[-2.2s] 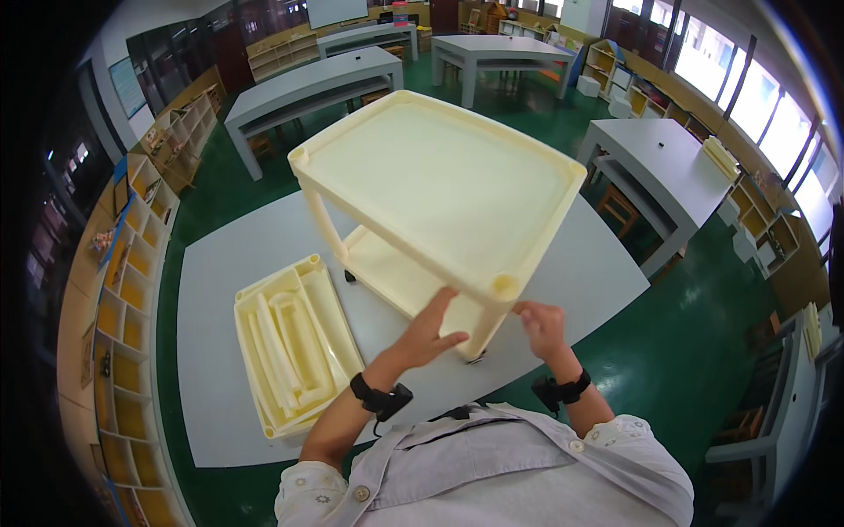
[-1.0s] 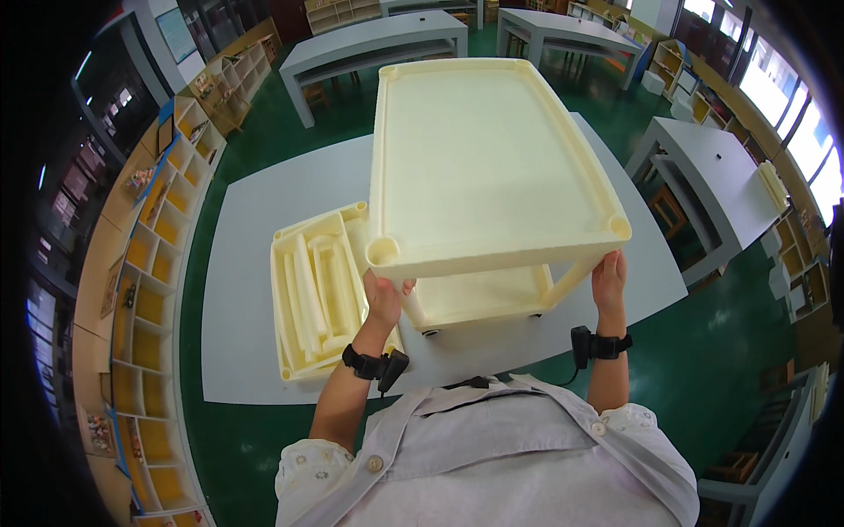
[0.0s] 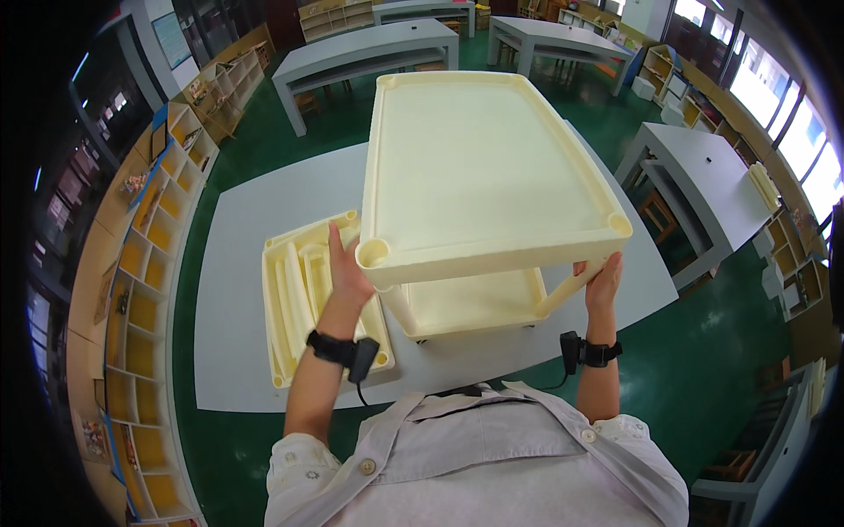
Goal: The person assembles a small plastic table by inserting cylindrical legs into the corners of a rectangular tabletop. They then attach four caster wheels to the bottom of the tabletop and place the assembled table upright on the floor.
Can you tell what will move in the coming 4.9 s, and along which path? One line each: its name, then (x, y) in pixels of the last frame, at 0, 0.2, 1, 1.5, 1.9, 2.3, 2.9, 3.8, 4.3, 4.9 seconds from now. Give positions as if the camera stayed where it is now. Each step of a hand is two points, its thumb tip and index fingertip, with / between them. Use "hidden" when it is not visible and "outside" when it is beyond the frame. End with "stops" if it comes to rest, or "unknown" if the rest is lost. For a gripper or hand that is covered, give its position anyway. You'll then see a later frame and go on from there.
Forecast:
cream rectangular tabletop tray: (480, 171) (480, 165) (483, 157) (489, 185) (519, 175) (542, 160) (569, 203) (524, 199) (518, 191) (508, 167)
cream tray with caster wheels: (472, 300) (471, 296) (511, 279) (443, 260) (498, 262) (511, 258) (508, 290) (486, 329) (481, 316) (486, 306)
cream cylindrical leg: hidden hidden hidden hidden (416, 244) (423, 167) (445, 246) (420, 325) (427, 321) (427, 310)
cream cylindrical leg: hidden hidden hidden (378, 197) (435, 234) (490, 271) (579, 327) hidden hidden hidden
cream cylindrical leg: (397, 310) (397, 305) (534, 313) (572, 305) (660, 230) (655, 164) (639, 143) (546, 101) (529, 95) hidden
cream cylindrical leg: (567, 290) (567, 288) (596, 245) (634, 176) (614, 126) (571, 93) (529, 101) (417, 131) (405, 133) (390, 124)
left hand: (329, 220)/(385, 215) (376, 168)/(398, 173) (399, 181)/(419, 171) (471, 246)/(493, 244) (329, 200)/(343, 208) (476, 241)/(485, 227) (415, 205)/(431, 195) (391, 296)/(429, 293) (411, 293)/(435, 279) (416, 290)/(440, 281)
right hand: (623, 249)/(587, 246) (622, 249)/(584, 249) (624, 202)/(645, 195) (543, 317)/(570, 292) (616, 289)/(615, 291) (524, 264)/(527, 236) (604, 299)/(606, 291) (562, 352)/(550, 325) (576, 258)/(552, 243) (571, 246)/(551, 226)

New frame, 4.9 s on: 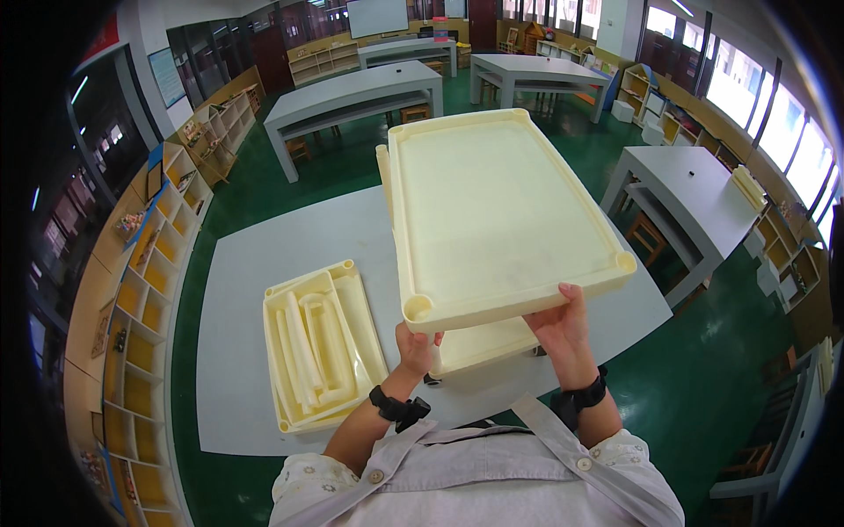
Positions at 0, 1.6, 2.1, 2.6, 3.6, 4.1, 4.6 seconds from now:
cream rectangular tabletop tray: (496, 213) (473, 178) (408, 229) (377, 266) (326, 339) (335, 346) (353, 421)
cream tray with caster wheels: (483, 345) hidden hidden hidden (470, 250) stops
cream plastic bin of tubes: (316, 347) (320, 349) (327, 346) (246, 339) (231, 380) (242, 369) (315, 344)
cream cylindrical leg: (429, 353) hidden hidden (481, 281) stops
left hand: (416, 334)/(439, 324) (285, 396)/(276, 391) (299, 392)/(303, 382) (229, 395)/(233, 384) (219, 433)/(222, 423) (221, 419)/(226, 409) (291, 378)/(296, 372)
right hand: (559, 282)/(540, 265) (573, 290)/(552, 256) (486, 353)/(482, 314) (448, 377)/(437, 347) (364, 411)/(357, 397) (357, 426)/(349, 425) (390, 416)/(391, 422)

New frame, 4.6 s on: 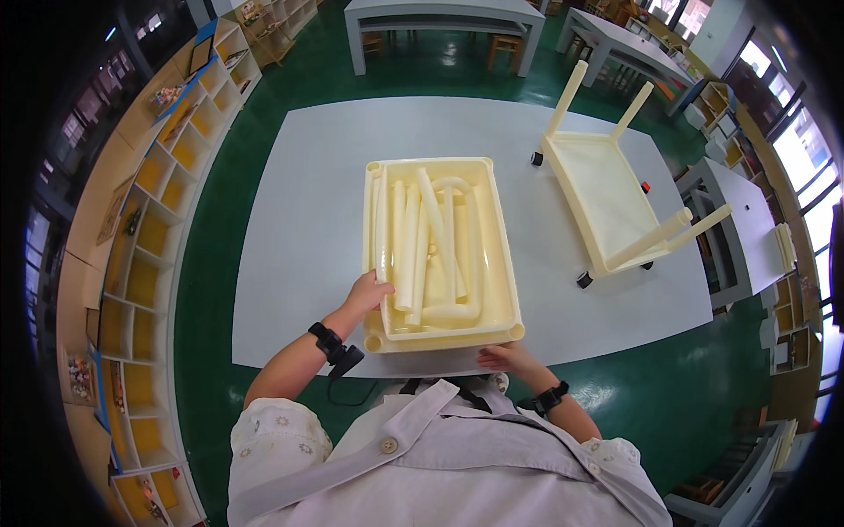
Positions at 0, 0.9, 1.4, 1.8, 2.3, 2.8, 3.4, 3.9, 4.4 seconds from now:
cream rectangular tabletop tray: (443, 343) (446, 340) (451, 344) (454, 344) (454, 344) (480, 259) (601, 220) stops
cream tray with caster wheels: (604, 200) (604, 200) (604, 200) (604, 200) (604, 200) (604, 200) (612, 207) (595, 233) (556, 233)
cream plastic bin of tubes: (442, 250) (446, 245) (446, 248) (446, 248) (445, 250) (423, 257) (446, 245) stops
cream rectangular shelf tray: hidden (443, 347) (455, 349) (457, 349) (457, 349) (469, 346) hidden hidden hidden
cream cylindrical leg: (649, 240) (649, 240) (649, 240) (649, 240) (649, 240) (649, 240) (641, 241) (635, 261) (606, 270)
cream cylindrical leg: (699, 227) (699, 227) (699, 227) (699, 227) (699, 227) (699, 227) (711, 231) (701, 283) (685, 280)
cream cylindrical leg: (632, 112) (632, 112) (632, 112) (632, 112) (632, 112) (632, 112) (659, 122) (676, 148) (667, 141)
cream cylindrical leg: (566, 97) (566, 97) (566, 97) (566, 97) (566, 97) (566, 97) (589, 103) (597, 114) (590, 110)
left hand: (392, 285)/(395, 278) (382, 304)/(367, 276) (383, 313)/(370, 287) (384, 309)/(372, 286) (383, 306)/(372, 291) (356, 314)/(347, 300) (551, 273)/(557, 255) (601, 256)/(594, 268) (571, 261)/(561, 275)
right hand: (491, 343)/(484, 349) (512, 304)/(519, 286) (515, 309)/(519, 289) (520, 306)/(520, 289) (517, 308)/(510, 293) (534, 309)/(530, 300) (605, 271)/(607, 254) (571, 291)/(570, 266) (555, 313)/(547, 276)

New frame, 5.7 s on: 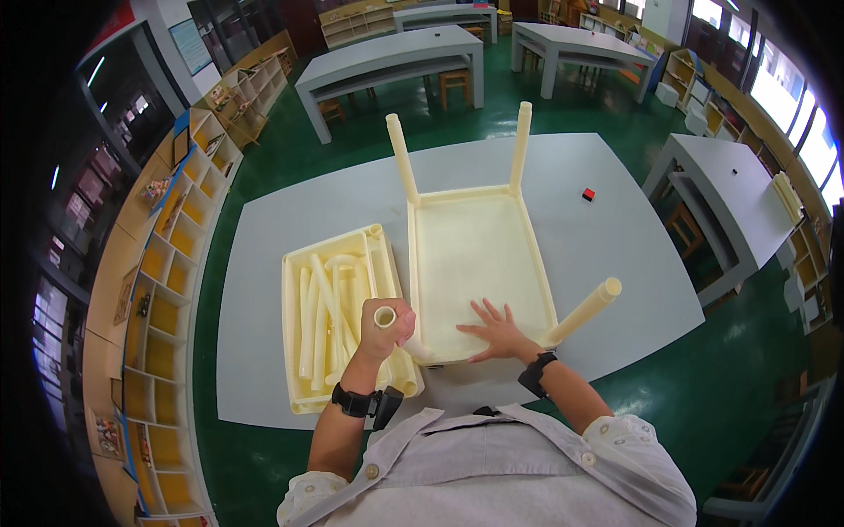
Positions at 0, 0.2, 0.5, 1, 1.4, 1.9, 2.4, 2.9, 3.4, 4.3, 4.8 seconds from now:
cream tray with caster wheels: (480, 271) (479, 272) (478, 272) (477, 273) (477, 270) (477, 270) (477, 270) (477, 270) (477, 271) (499, 281) (516, 275)
cream cylindrical leg: (397, 329) (398, 331) (396, 332) (397, 339) (391, 339) (376, 333) (370, 333) (307, 281) (328, 309) (322, 311) (322, 311)
cream cylindrical leg: (585, 311) (585, 311) (585, 311) (585, 311) (585, 311) (585, 311) (585, 311) (585, 311) (585, 311) (613, 325) (615, 335)
cream cylindrical leg: (521, 148) (521, 148) (521, 148) (521, 148) (521, 148) (521, 148) (521, 148) (521, 148) (521, 148) (535, 157) (575, 164)
cream cylindrical leg: (402, 159) (402, 159) (402, 159) (402, 159) (402, 159) (402, 159) (402, 159) (402, 159) (402, 159) (415, 168) (457, 154)
left hand: (411, 313)/(400, 332) (409, 306)/(402, 329) (411, 312)/(407, 332) (417, 320)/(409, 339) (416, 327)/(406, 343) (412, 352)/(393, 350) (408, 336)/(398, 346) (330, 292)/(322, 295) (372, 372)/(366, 362) (455, 352)/(468, 338) (455, 359)/(466, 323)

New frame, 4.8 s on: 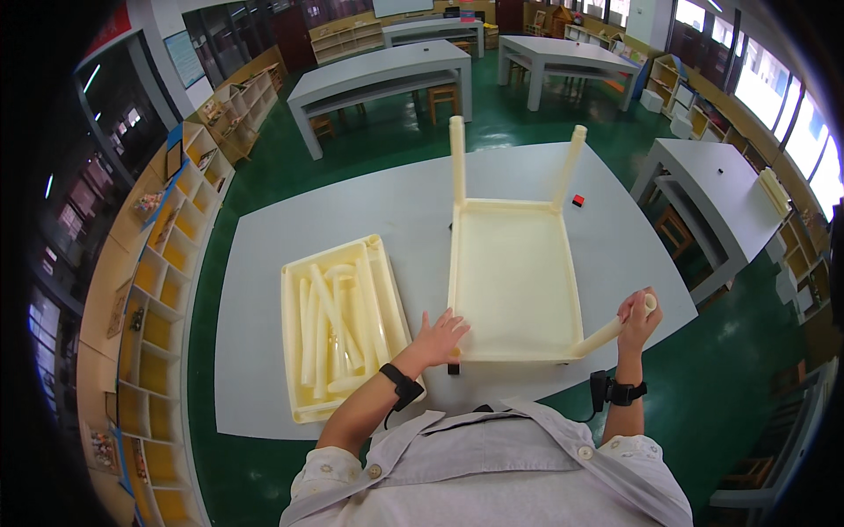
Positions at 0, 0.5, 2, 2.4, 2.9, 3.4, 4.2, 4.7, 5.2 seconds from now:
cream tray with caster wheels: (514, 279) (530, 267) (512, 301) stops
cream cylindrical leg: (615, 328) (523, 325) (415, 335) (406, 336) (395, 331) (384, 330) (351, 327) stops
cream cylindrical leg: (568, 167) (645, 221) (640, 316) (640, 316) (640, 316) (640, 316) (640, 316) (640, 316) (638, 328)
cream cylindrical leg: (458, 161) (562, 152) (595, 200) (595, 200) (595, 200) (595, 200) (595, 200) (595, 200) (602, 204)
left hand: (457, 363)/(467, 328) (505, 333)/(509, 297) (441, 333)/(424, 347) (426, 316)/(422, 336) (404, 303)/(400, 324) (407, 312)/(395, 331) (384, 375)/(382, 367) (399, 353)/(394, 349) (453, 393)/(462, 359)
right hand: (640, 288)/(633, 305) (512, 346)/(511, 329) (501, 348)/(491, 325) (499, 348)/(489, 327) unknown

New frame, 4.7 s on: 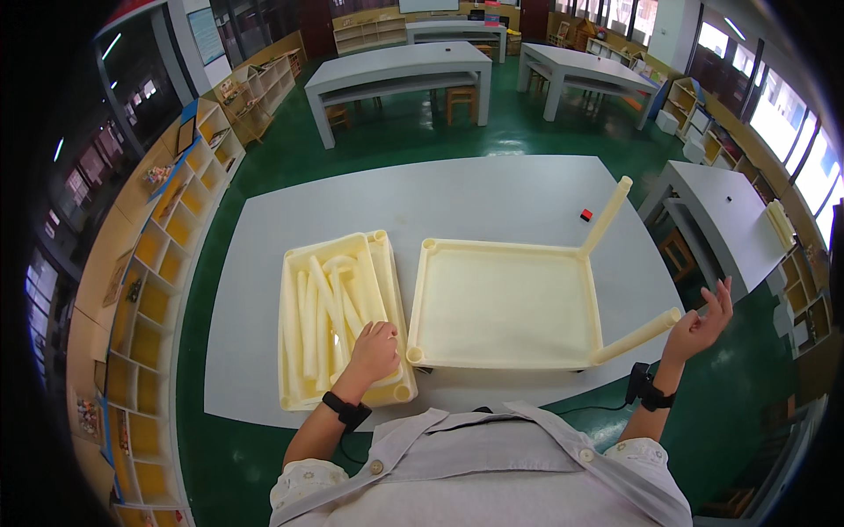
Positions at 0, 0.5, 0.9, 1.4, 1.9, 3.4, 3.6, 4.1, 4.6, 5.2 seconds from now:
cream tray with caster wheels: (505, 304) (507, 307) (539, 291) (547, 270) (511, 279) (467, 283) stops
cream cylindrical leg: (638, 337) (636, 348) (638, 355) (504, 291) (445, 316) (402, 333) (404, 338) (397, 354) (396, 333) (398, 346)
cream cylindrical leg: (607, 216) (612, 221) (655, 245) (644, 307) (614, 328) (578, 306) stops
left hand: (396, 350)/(392, 345) (446, 395)/(457, 361) (464, 364)/(480, 328) (535, 279)/(527, 282) (471, 303)/(463, 319) (425, 318)/(418, 336) (426, 329)/(415, 346) (411, 375)/(394, 367) (409, 309)/(404, 329) (414, 366)/(396, 356)
right hand: (698, 308)/(701, 288) (683, 307)/(667, 323) (681, 318)/(664, 327) (506, 347)/(510, 329) (484, 350)/(488, 325) (461, 351)/(455, 332) (461, 350)/(455, 331) (452, 350)/(448, 329) stops

